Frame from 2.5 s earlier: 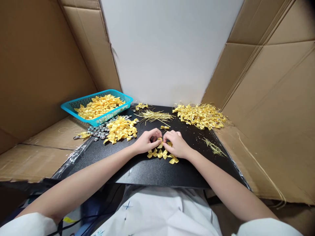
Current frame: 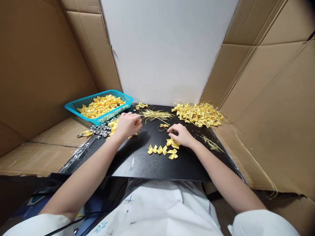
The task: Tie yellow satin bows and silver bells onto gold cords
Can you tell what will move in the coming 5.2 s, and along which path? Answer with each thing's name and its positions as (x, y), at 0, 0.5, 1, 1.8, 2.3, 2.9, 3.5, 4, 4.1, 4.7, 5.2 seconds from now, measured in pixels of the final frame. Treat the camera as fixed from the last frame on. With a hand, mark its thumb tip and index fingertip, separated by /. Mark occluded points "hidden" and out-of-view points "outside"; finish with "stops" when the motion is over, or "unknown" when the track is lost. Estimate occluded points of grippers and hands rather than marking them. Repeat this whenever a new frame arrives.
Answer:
yellow satin bow: (170, 142) (169, 139) (164, 138) (163, 138) (162, 139) (161, 139) (163, 142) (162, 144) (162, 144) (161, 147) (162, 144)
left hand: (140, 124)/(138, 126) (149, 129)/(147, 129) (164, 138)/(162, 138) (163, 137)/(161, 138) (162, 137)/(163, 137) (162, 140)/(161, 139) (160, 140)/(160, 141) (161, 142)/(160, 142) (161, 141)/(159, 142) (163, 142)/(160, 145) (164, 141)/(156, 142)
right hand: (170, 135)/(168, 134) (170, 143)/(169, 144) (163, 136)/(165, 136) (164, 134)/(167, 133) (161, 142)/(163, 136) (163, 141)/(165, 140) (165, 141)/(166, 141) (163, 142)/(165, 142) (163, 142)/(165, 142) (162, 142)/(165, 144) (163, 140)/(168, 142)

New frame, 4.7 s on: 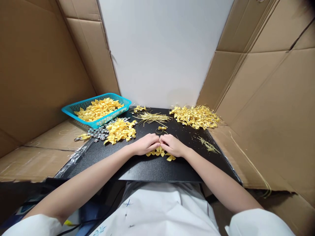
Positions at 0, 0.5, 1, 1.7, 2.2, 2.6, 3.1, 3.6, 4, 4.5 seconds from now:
left hand: (161, 144)/(158, 147) (162, 143)/(155, 145) (160, 140)/(153, 142) (132, 124)/(131, 121) (161, 140)/(162, 140) (159, 139)/(158, 140) (158, 139)/(159, 139) (158, 142)/(158, 143) stops

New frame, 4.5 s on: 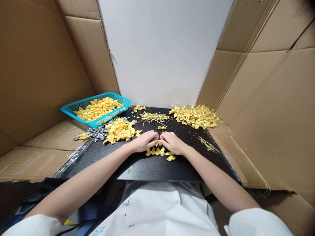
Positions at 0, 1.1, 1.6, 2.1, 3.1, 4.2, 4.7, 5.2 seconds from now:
yellow satin bow: (150, 151) (150, 151) (150, 151) (155, 144) (157, 145) (160, 135) (159, 137) (159, 141)
left hand: (158, 141)/(155, 143) (156, 138)/(153, 141) (132, 122)/(128, 121) (157, 142)/(155, 141) (156, 143)/(154, 143) (162, 143)/(158, 137) (160, 135)/(161, 137) (160, 137)/(161, 138)
right hand: (160, 141)/(163, 143) (162, 140)/(162, 140) (152, 155)/(152, 154) (157, 143)/(157, 143) (158, 144)/(160, 144) (160, 136)/(162, 139) (162, 137)/(162, 137) (160, 141)/(163, 141)

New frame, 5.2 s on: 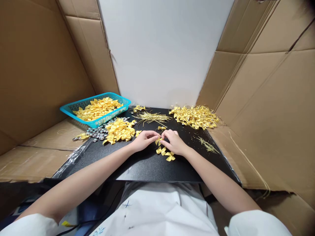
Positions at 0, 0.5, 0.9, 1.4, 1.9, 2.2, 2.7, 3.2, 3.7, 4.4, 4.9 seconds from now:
yellow satin bow: (161, 151) (161, 151) (161, 151) (161, 151) (161, 151) (161, 151) (161, 151) (158, 149) (161, 141) (161, 137) (160, 137)
left hand: (159, 138)/(161, 139) (158, 141)/(157, 142) (157, 142)/(157, 143) (157, 142)/(155, 144) (159, 140)/(155, 144) (159, 140)/(155, 143) (151, 134)/(148, 137) (134, 124)/(129, 122) (160, 140)/(159, 143) (162, 143)/(159, 139) (160, 135)/(156, 141)
right hand: (160, 142)/(163, 141) (160, 143)/(162, 143) (160, 144)/(162, 144) (159, 145)/(162, 144) (159, 143)/(162, 146) (159, 142)/(163, 144) (160, 141)/(161, 140) (160, 150)/(160, 149) (160, 138)/(162, 139) (162, 138)/(163, 137) (162, 138)/(163, 136)

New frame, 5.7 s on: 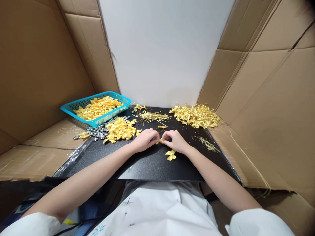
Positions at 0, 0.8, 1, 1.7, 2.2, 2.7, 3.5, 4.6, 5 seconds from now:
yellow satin bow: (161, 140) (160, 148) (160, 146) (155, 136) hidden hidden hidden hidden hidden
yellow satin bow: (174, 148) (174, 148) (174, 148) (174, 148) (174, 146) (169, 136) (162, 140) (161, 144) (160, 146)
left hand: (159, 140)/(158, 142) (161, 144)/(157, 147) (161, 142)/(157, 146) (154, 134)/(151, 138) (131, 123)/(127, 123) (153, 130)/(153, 131) (163, 140)/(162, 138) (159, 144)/(158, 145) (160, 144)/(157, 145)
right hand: (162, 142)/(163, 142) (161, 146)/(165, 147) (162, 145)/(167, 144) (164, 138)/(166, 139) (174, 148)/(174, 146) (168, 136)/(166, 135) (164, 138)/(164, 137) (162, 145)/(164, 144) (161, 145)/(165, 146)

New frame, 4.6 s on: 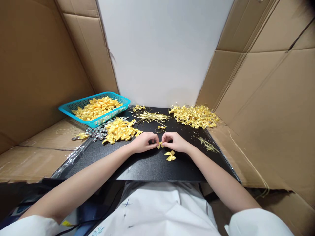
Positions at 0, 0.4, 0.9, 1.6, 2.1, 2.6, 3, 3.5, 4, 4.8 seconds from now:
yellow satin bow: (170, 155) (170, 155) (170, 155) (165, 150) (161, 142) (160, 145) (159, 146) (159, 146) (160, 149) (160, 150)
left hand: (159, 145)/(157, 145) (159, 144)/(157, 145) (162, 142)/(156, 146) (143, 127)/(141, 128) (162, 143)/(160, 144) (162, 148)/(159, 143) (162, 148)/(159, 143) (162, 148)/(160, 144) (159, 147)/(160, 148) (158, 149)/(156, 148)
right hand: (162, 145)/(163, 144) (161, 146)/(164, 147) (162, 146)/(166, 146) (166, 149)/(169, 148) (166, 140)/(164, 140) (162, 147)/(163, 145) (162, 148)/(163, 146) (162, 148)/(164, 148) stops

